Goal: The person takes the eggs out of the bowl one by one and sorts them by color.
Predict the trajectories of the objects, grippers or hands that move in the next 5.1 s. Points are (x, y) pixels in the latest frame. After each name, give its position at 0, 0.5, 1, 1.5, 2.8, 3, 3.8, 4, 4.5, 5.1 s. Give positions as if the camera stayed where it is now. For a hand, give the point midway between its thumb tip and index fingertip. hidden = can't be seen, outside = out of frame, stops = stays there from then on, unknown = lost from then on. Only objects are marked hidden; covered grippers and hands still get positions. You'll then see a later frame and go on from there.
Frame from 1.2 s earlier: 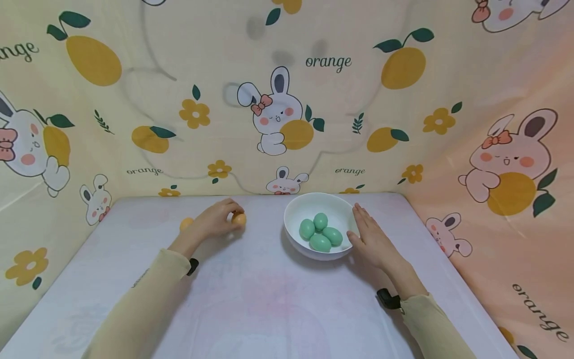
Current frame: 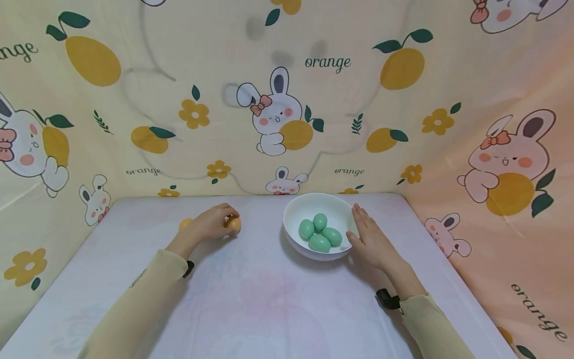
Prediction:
green egg: (319, 221) (319, 221) (319, 221) (319, 221) (320, 221) (321, 221) (321, 221) (322, 220) (320, 216) (308, 212)
left hand: (243, 225) (246, 220) (266, 213) (292, 214) (329, 221) (329, 222) (330, 222) (330, 221) (329, 216) (316, 213)

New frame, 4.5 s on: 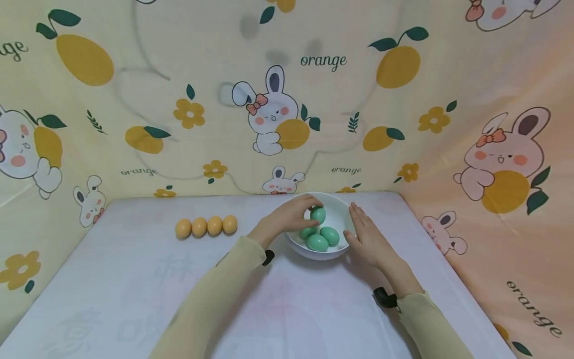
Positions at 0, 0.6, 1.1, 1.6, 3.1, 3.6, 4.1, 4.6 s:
green egg: (317, 215) (305, 211) (279, 214) (249, 225) (173, 260) (170, 262) stops
left hand: (326, 216) (313, 212) (288, 215) (259, 226) (183, 260) (181, 263) (183, 260) (199, 244)

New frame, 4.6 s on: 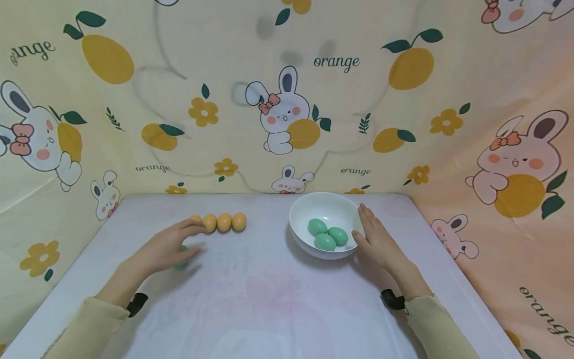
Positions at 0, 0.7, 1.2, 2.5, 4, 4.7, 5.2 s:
green egg: (317, 227) (317, 227) (317, 227) (321, 226) (322, 222) (316, 215) (297, 215)
left hand: (210, 240) (262, 221) (298, 218) (329, 225) (330, 223) (324, 217) (304, 217)

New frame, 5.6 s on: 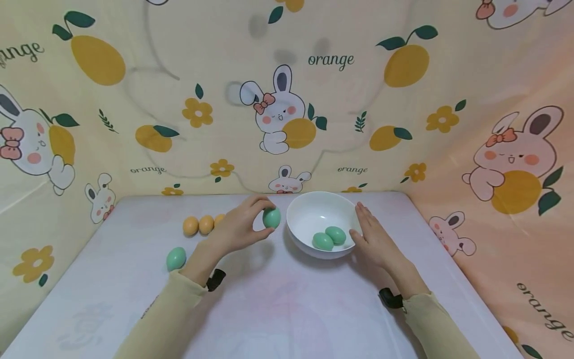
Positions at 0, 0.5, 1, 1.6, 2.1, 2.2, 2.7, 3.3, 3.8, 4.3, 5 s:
green egg: (272, 217) (241, 225) (217, 238) (200, 252) (195, 256) stops
left hand: (279, 220) (250, 228) (225, 239) (208, 253) (203, 258) (202, 258) (202, 258) (204, 254) (224, 236) (259, 220) (310, 214)

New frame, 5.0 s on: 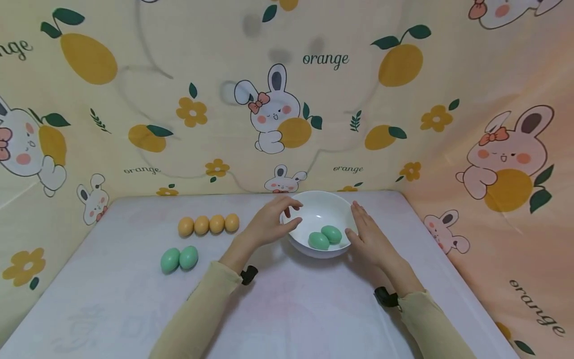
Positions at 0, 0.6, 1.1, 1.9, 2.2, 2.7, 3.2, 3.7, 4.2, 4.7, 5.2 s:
green egg: (331, 234) (331, 234) (331, 234) (330, 234) (330, 233) (331, 229) (330, 219) (315, 212) (285, 213) (251, 222) (225, 235)
left hand: (306, 214) (334, 223) (341, 230) (342, 233) (341, 234) (342, 228) (339, 218) (325, 213) (294, 214) (262, 223) (236, 235)

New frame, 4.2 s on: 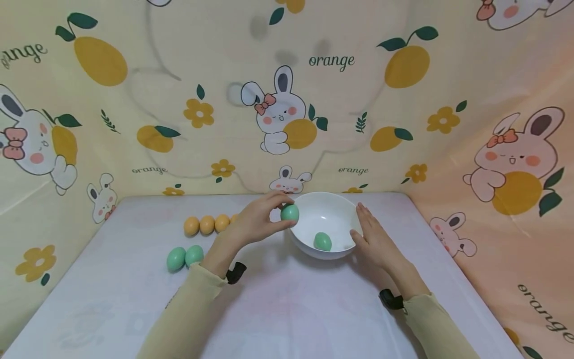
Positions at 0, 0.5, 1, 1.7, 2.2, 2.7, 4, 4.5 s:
green egg: (290, 213) (257, 222) (231, 235) (218, 251) (212, 253) stops
left hand: (299, 215) (267, 223) (242, 235) (228, 250) (224, 253) (222, 253) (233, 242) (259, 230)

